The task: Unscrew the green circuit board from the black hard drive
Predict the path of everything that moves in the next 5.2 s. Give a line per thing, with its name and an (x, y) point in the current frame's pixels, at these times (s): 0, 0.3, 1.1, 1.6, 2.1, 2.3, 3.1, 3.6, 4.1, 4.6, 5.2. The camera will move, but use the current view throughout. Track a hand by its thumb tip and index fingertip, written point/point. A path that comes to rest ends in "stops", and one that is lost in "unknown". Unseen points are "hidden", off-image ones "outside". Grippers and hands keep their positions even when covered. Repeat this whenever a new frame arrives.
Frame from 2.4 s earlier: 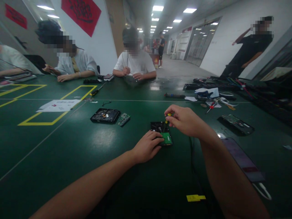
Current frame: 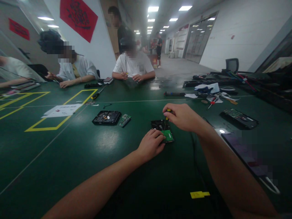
left hand: (164, 144)/(165, 140) (163, 143)/(165, 140) (160, 139)/(163, 134) (158, 140)/(163, 133) (158, 140)/(163, 134) (158, 140)/(163, 133) (159, 139)/(156, 124) (159, 139)/(157, 125) (158, 140)/(156, 126) (160, 143)/(162, 133) (159, 142)/(161, 132)

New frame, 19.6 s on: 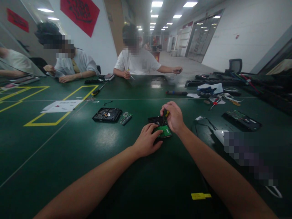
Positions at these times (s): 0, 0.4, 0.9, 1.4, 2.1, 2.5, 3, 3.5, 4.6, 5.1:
right hand: (165, 105)/(168, 107) (169, 103)/(164, 109) (164, 104)/(167, 108) (166, 102)/(165, 108) (165, 105)/(164, 108) (166, 104)/(164, 109) (163, 105)/(163, 109) (168, 101)/(163, 109) (168, 104)/(163, 113) (165, 104)/(165, 108)

